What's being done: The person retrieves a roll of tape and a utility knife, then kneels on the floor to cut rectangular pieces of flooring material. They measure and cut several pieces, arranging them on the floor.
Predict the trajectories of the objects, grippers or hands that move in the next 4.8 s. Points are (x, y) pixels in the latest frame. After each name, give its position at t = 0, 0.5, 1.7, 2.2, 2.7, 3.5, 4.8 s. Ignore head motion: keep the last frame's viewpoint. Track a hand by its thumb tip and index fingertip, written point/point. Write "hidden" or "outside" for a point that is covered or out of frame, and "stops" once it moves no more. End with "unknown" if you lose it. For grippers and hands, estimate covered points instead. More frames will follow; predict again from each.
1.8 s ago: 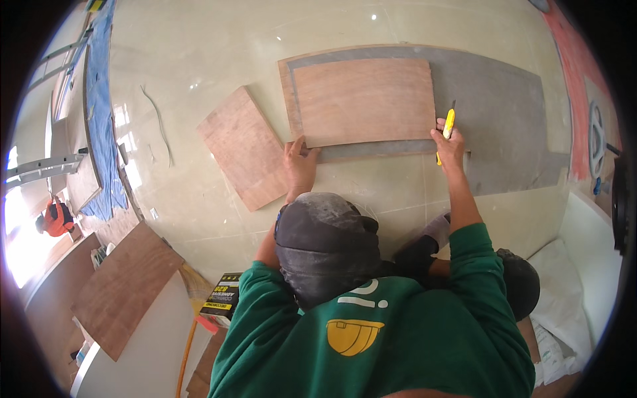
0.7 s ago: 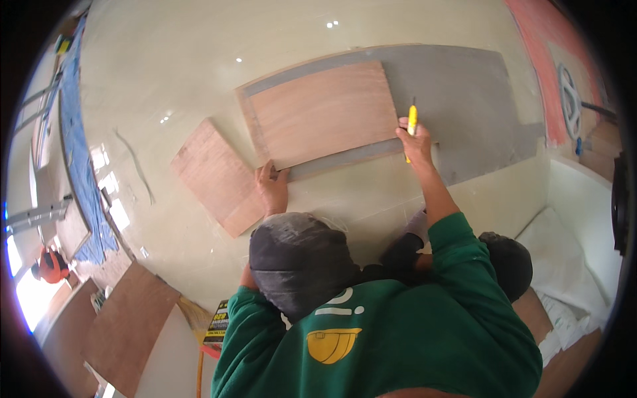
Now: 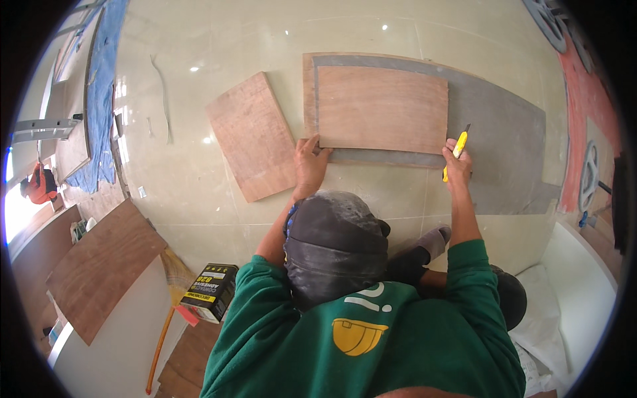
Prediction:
yellow utility knife: (460, 145) (461, 146) (462, 149) (461, 151) (461, 152) (460, 151) (295, 183)
left hand: (328, 151)/(318, 136) (324, 152)/(311, 138) (331, 160)/(318, 144) (329, 154)/(323, 146) (328, 153)/(322, 146) (327, 154)/(321, 146) (257, 181)/(243, 184)
right hand: (444, 148)/(448, 141) (446, 148)/(450, 142) (451, 147)/(459, 145) (448, 147)/(452, 147) (447, 148)/(451, 148) (447, 148)/(451, 147) (298, 189)/(310, 172)

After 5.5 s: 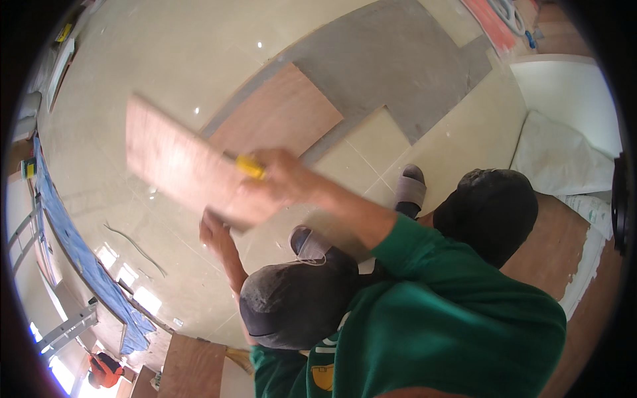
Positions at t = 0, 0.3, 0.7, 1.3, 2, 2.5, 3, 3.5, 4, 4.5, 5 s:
yellow utility knife: (250, 167) (373, 83) (355, 107) (349, 106) (391, 96) (330, 86) (318, 85) (313, 77) (323, 76) (302, 67) (291, 65)
narrower plywood board: (191, 167) (326, 50) (318, 66) (316, 76) (316, 88) (323, 78) (310, 47) (304, 37) (300, 41) (321, 46) (319, 48)
left hand: (205, 216)/(206, 215) (262, 117)/(252, 111) (292, 113)/(275, 114) (287, 105)/(276, 111) (249, 55)/(249, 70) (262, 74)/(263, 84) (322, 73)/(284, 73) (329, 74)/(296, 65) (326, 75)/(293, 70) (324, 71)/(289, 73) (322, 71)/(287, 76)
right hand: (240, 193)/(244, 177) (367, 92)/(375, 79) (360, 114)/(362, 103) (347, 114)/(352, 103) (374, 95)/(373, 102) (329, 93)/(327, 94) (318, 90)/(317, 91) (314, 84)/(312, 86) (319, 84)/(320, 86) (305, 70)/(308, 74) (298, 71)/(301, 71)

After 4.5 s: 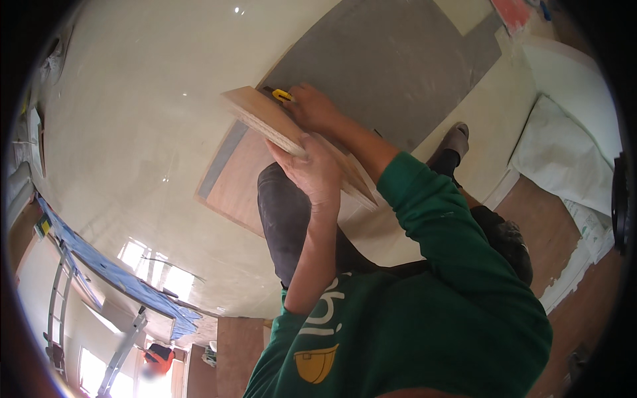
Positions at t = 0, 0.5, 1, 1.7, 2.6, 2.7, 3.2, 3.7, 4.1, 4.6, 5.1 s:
yellow utility knife: (283, 96) (271, 96) (267, 95) (352, 159) (267, 95) (266, 95) (313, 130) (351, 144) (276, 95) (263, 94) (346, 155)
narrower plywood board: (294, 137) (292, 136) (298, 136) (313, 143) (295, 134) (294, 134) (299, 136) (302, 139) (294, 134) (294, 134) (306, 137)
right hand: (286, 102)/(291, 99) (279, 103)/(283, 98) (274, 102)/(277, 102) (364, 167)/(362, 163) (271, 104)/(277, 102) (271, 104)/(276, 102) (320, 138)/(322, 136) (356, 152)/(357, 151) (280, 105)/(285, 105) (271, 104)/(275, 107) (354, 163)/(354, 161)

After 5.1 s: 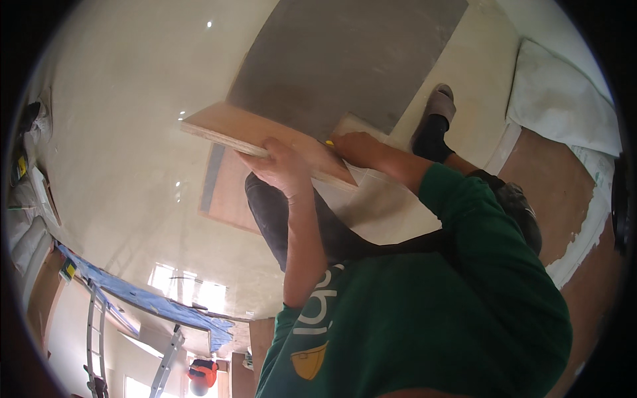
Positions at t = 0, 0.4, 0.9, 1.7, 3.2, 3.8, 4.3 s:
yellow utility knife: (329, 143) (309, 121) (243, 105) (332, 145) (249, 110) (336, 150) (266, 109)
right hand: (338, 149)/(339, 148) (313, 129)/(318, 126) (247, 111)/(254, 109) (341, 151)/(342, 146) (255, 121)/(260, 118) (348, 154)/(348, 150) (273, 118)/(280, 116)

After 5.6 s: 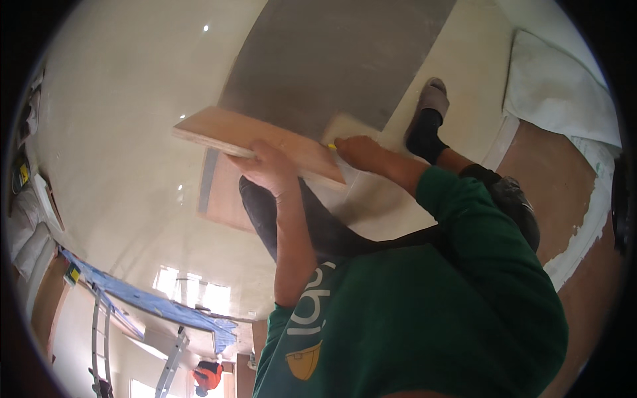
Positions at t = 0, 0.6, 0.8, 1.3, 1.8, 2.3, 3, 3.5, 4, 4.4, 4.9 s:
yellow utility knife: (331, 146) outside outside outside hidden (312, 148) (516, 94) (412, 102) (317, 124) (312, 136) (314, 119)
wide plywood board: (225, 194) (225, 194) (225, 194) (225, 194) (225, 194) (225, 194) (225, 194) (225, 194) (257, 187) (273, 202) (286, 214)
narrower plywood board: (259, 141) (275, 125) (277, 123) (258, 133) (241, 158) (233, 173) (457, 66) (448, 104) (452, 126) stops
large notched grey laminate sheet: (328, 58) (328, 42) (330, 43) (369, 35) (401, 11) (353, 36) stops
left hand: (251, 144)/(224, 148) (247, 153)/(222, 160) (248, 152)/(224, 164) (254, 148)/(227, 155) (258, 132)/(229, 135) (264, 123)/(250, 123) (258, 237)/(248, 234) (232, 218)/(204, 217) (242, 208)/(213, 201) (269, 225)/(248, 226) (280, 249)/(271, 244)
right hand: (344, 155)/(344, 153) outside outside outside unknown

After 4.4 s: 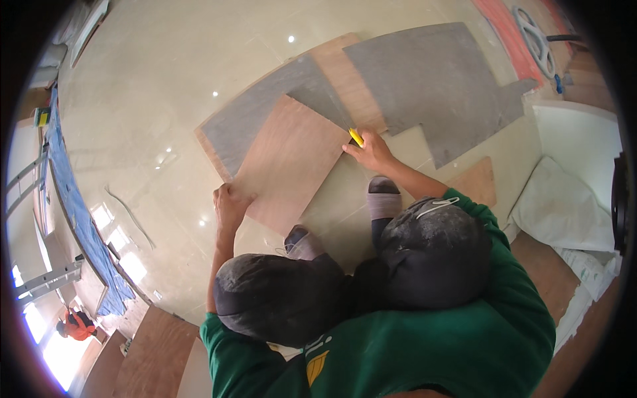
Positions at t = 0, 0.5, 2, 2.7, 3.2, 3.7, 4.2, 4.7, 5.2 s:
yellow utility knife: (356, 138) (366, 126) (449, 165) (430, 147) (419, 138) (411, 88) (322, 100) (387, 85) (373, 44)
wide plywood board: (289, 162) (297, 177) (134, 205) (167, 185) (168, 182) (170, 176) (148, 179) (154, 160) (181, 136)
large notched grey laminate sheet: (430, 88) (430, 88) (436, 83) (427, 68) (433, 62) (431, 55) (368, 59) (308, 87) (303, 97)
left hand: (253, 198)/(230, 187) (255, 220)/(246, 211) (144, 262)/(147, 265) (171, 242)/(174, 244) (175, 240)/(180, 243) (177, 238)/(180, 238) (168, 238)/(169, 237) (173, 231)/(177, 228) (183, 218)/(186, 217)
right hand: (346, 147)/(354, 135) (357, 136)/(367, 130) (448, 145)/(447, 154) (425, 128)/(438, 145) (414, 118)/(423, 126) (406, 95)/(415, 85) (314, 104)/(315, 102) (369, 93)/(382, 79) (363, 56)/(374, 40)

